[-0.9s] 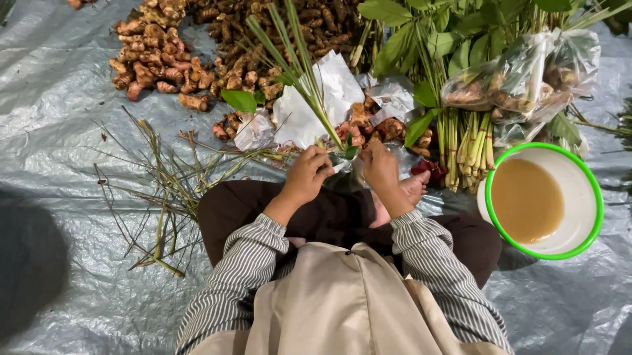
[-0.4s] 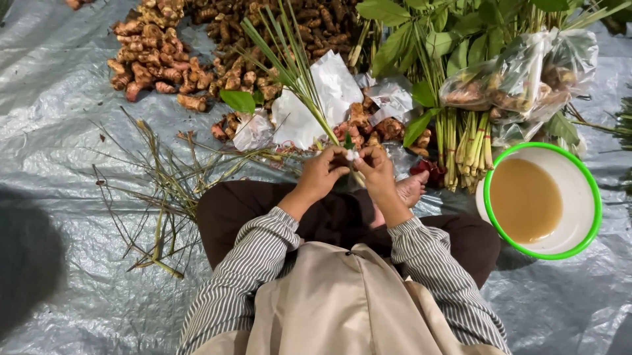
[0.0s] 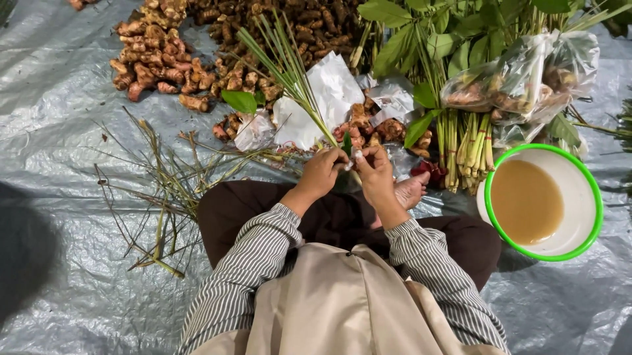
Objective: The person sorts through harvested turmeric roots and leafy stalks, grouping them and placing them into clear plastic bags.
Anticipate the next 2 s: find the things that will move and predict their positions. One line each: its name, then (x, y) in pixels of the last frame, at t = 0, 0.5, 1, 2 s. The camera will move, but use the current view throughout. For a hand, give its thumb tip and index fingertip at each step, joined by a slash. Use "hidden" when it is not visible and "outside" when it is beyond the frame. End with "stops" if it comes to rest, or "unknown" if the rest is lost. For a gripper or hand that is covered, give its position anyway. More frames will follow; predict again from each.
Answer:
left hand: (343, 163)/(345, 160) (343, 160)/(341, 157) (341, 164)/(340, 151) (340, 159)/(339, 140)
right hand: (356, 155)/(360, 151) (349, 169)/(346, 164) (347, 166)/(347, 162) (350, 162)/(355, 158)

